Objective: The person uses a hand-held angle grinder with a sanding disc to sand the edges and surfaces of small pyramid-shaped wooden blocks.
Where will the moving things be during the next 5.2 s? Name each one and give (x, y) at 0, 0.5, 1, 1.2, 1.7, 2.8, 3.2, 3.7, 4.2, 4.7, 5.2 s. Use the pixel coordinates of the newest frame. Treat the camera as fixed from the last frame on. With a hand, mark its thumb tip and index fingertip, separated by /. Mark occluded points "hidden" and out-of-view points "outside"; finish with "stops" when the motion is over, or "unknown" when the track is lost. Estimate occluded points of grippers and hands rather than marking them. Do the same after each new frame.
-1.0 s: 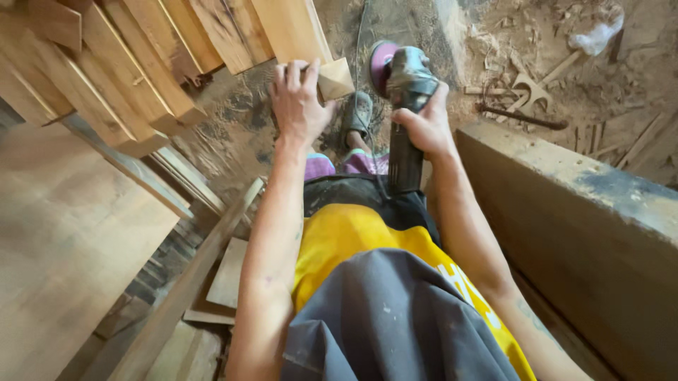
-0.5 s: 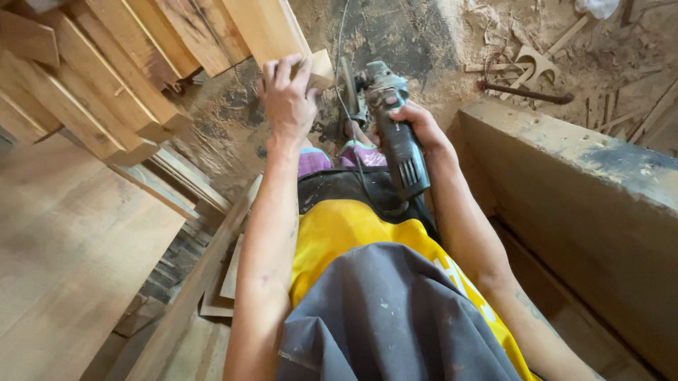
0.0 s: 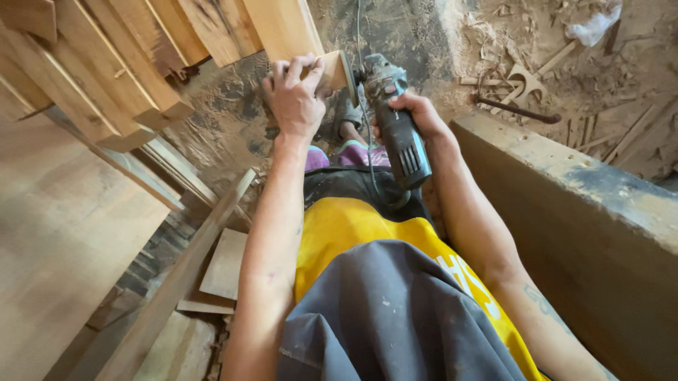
angle grinder with sanding disc: (393, 115) (395, 116) (396, 109) (398, 117) (401, 131) (396, 128) (393, 115) (393, 116) (408, 117) (393, 123) (387, 113)
small pyramid-shaped wooden block: (332, 71) (330, 73) (334, 70) (331, 73) (321, 70) (328, 74) (329, 75) (327, 70) (314, 73) (323, 71) (325, 78)
left hand: (319, 86)/(323, 62) (320, 89)/(322, 63) (326, 93)/(324, 64) (323, 90)/(323, 64) (324, 86)/(307, 72) (324, 97)/(314, 63) (320, 93)/(316, 65) (322, 93)/(316, 62) (312, 80)/(293, 77) (321, 93)/(311, 58) (312, 82)/(313, 66)
right hand: (395, 102)/(377, 115) (395, 101)/(378, 112) (392, 96)/(380, 98) (393, 99)/(381, 98) (398, 118)/(391, 109) (396, 112)/(384, 107) (391, 99)/(377, 110) (390, 100)/(380, 97) (406, 104)/(398, 98) (392, 110)/(380, 101) (385, 97)/(375, 98)

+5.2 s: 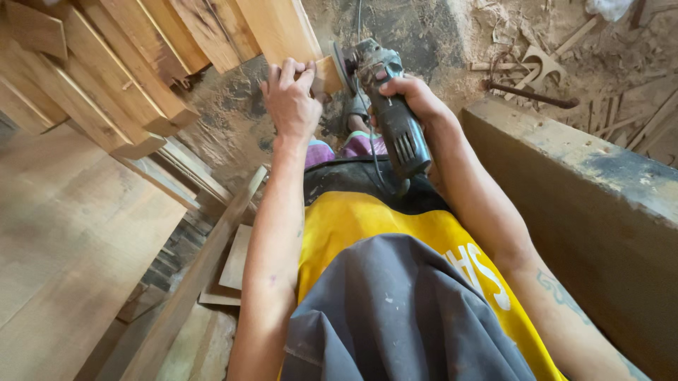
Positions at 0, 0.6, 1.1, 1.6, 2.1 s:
angle grinder with sanding disc: (390, 107) (391, 113) (419, 110) (395, 118) (388, 111)
left hand: (313, 80)/(313, 64) (321, 87)/(316, 60) (315, 73)/(292, 72) (325, 90)/(316, 55) (320, 82)/(321, 60)
right hand: (388, 91)/(377, 92) (388, 96)/(377, 101) (422, 96)/(416, 83) (396, 107)/(384, 97) (388, 95)/(376, 99)

